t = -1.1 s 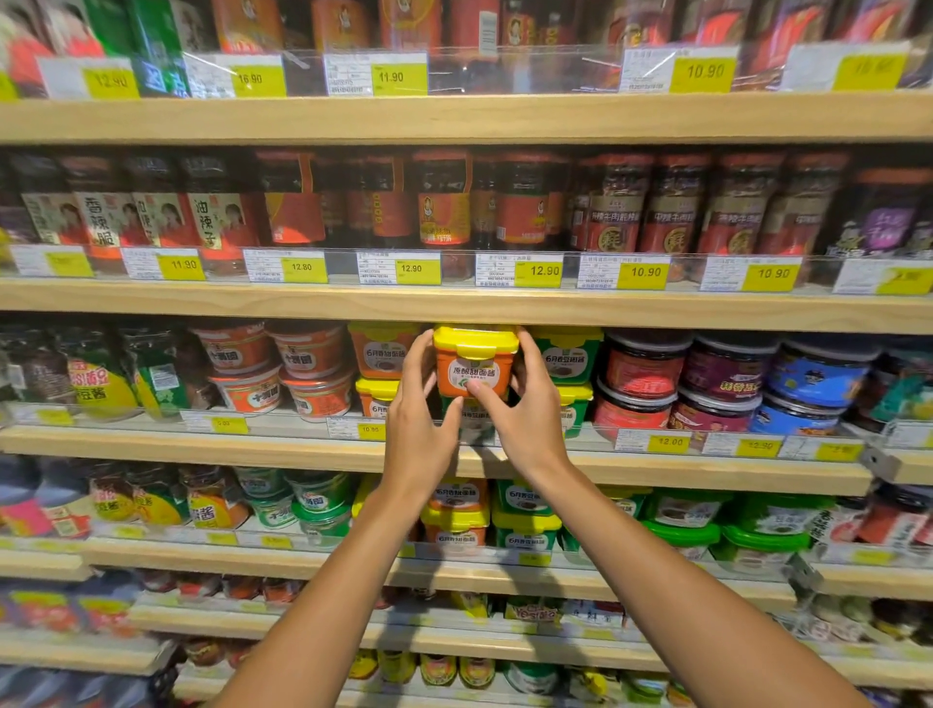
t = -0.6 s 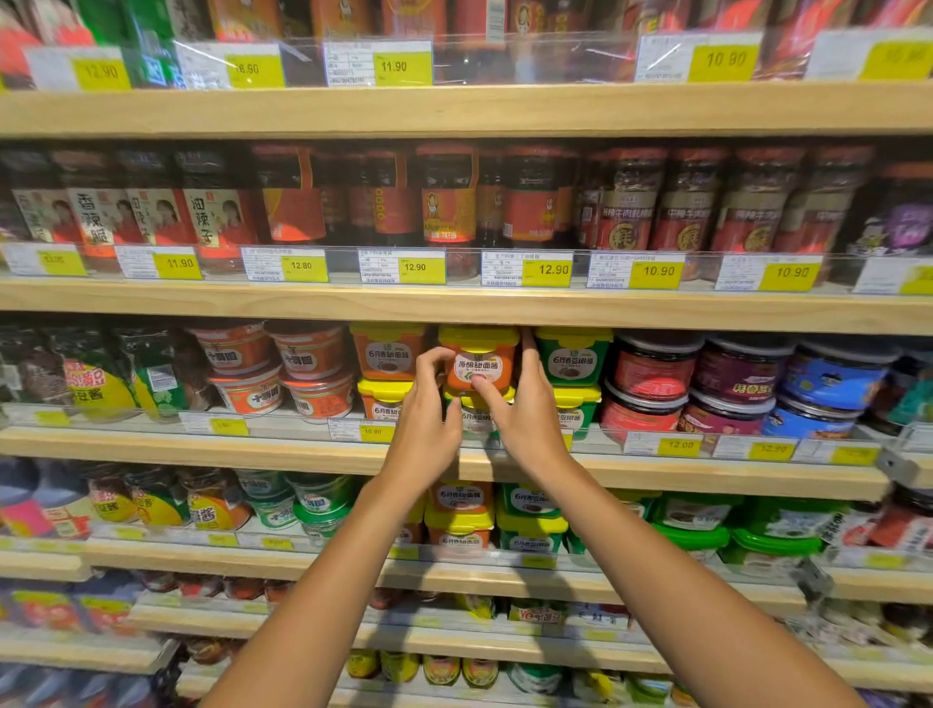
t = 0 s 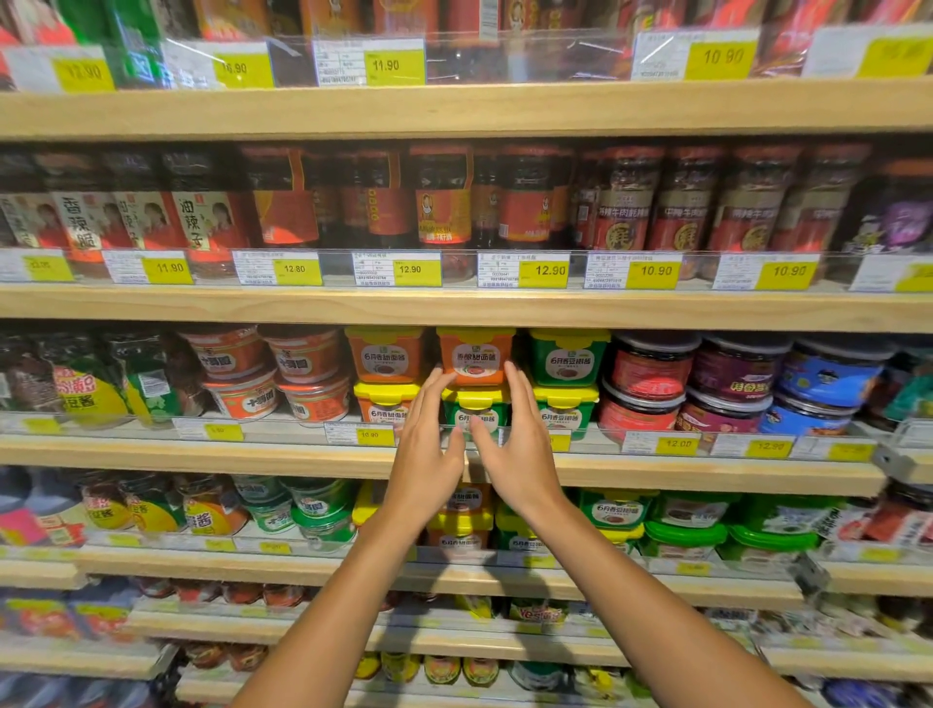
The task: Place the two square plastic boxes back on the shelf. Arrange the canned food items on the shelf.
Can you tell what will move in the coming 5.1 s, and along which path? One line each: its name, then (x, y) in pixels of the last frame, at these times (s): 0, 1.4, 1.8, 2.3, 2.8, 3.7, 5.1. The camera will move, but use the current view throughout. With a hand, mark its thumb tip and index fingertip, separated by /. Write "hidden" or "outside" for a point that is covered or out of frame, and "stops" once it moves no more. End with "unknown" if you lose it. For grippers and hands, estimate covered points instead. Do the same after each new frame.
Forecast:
dark sauce jar with yellow and red label: (443, 207) (443, 207) (443, 203) (450, 206) (465, 206) (538, 212) (538, 212)
dark sauce jar with orange label: (283, 206) (283, 206) (283, 206) (283, 206) (283, 206) (283, 206) (307, 208)
left hand: (459, 425)/(457, 372) (458, 223)/(441, 187) (453, 218)/(409, 218) (465, 225)/(417, 238) (485, 220)/(433, 240) (267, 225)/(224, 186) (304, 224)/(263, 230)
right hand: (473, 414)/(510, 360) (549, 222)/(569, 180) (517, 217)/(569, 241) (503, 217)/(557, 243) (504, 213)/(567, 240) (360, 217)/(406, 192) (370, 226)/(399, 247)

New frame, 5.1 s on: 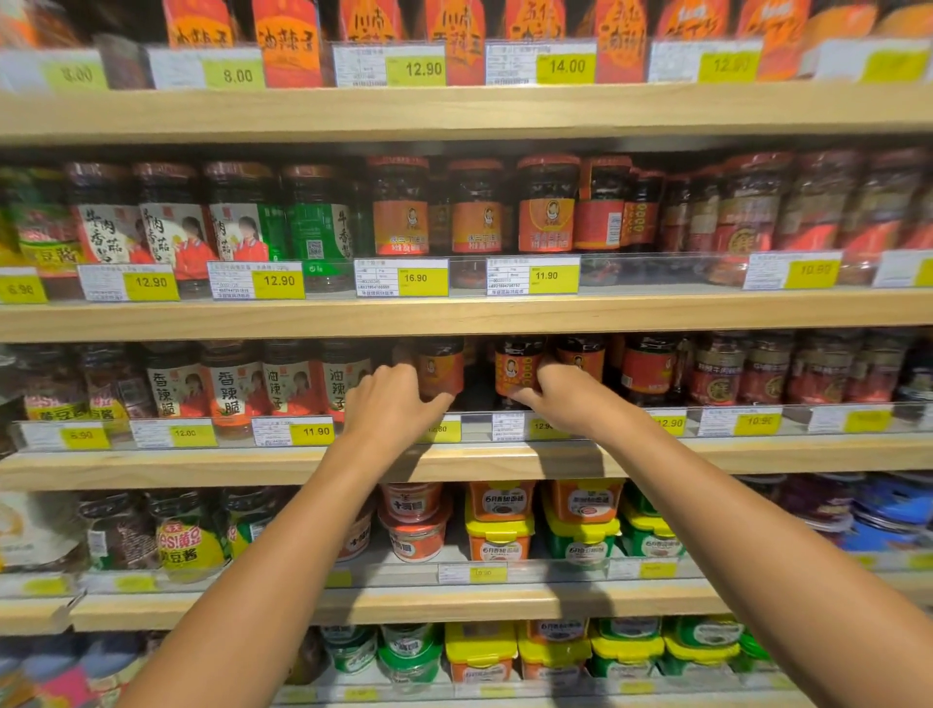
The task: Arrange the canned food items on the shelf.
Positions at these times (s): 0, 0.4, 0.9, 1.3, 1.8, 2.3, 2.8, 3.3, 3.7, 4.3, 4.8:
dark sauce jar with orange label: (440, 368) (526, 373) stops
dark sauce jar with 1000 on its red label: (518, 371) (586, 371) stops
red-lidded sauce jar with barcode label: (602, 210) (602, 210) (602, 210) (602, 210) (599, 212) (661, 208) stops
left hand: (452, 391)/(408, 394) (446, 404)/(435, 378) (557, 314)/(552, 264) (606, 255)/(587, 216) (601, 255)/(575, 227) (607, 270)/(585, 232) (613, 277)/(592, 229) (588, 275)/(569, 236) (449, 251)/(429, 234) (439, 256)/(426, 228) (436, 260)/(421, 226)
right hand: (511, 391)/(539, 409) (528, 400)/(553, 367) (670, 278)/(661, 264) (625, 233)/(635, 219) (584, 230)/(618, 243) (650, 224)/(707, 242) (641, 271)/(646, 232) (633, 273)/(635, 236) (531, 258)/(533, 227) (429, 235)/(452, 236) (427, 243)/(460, 229)

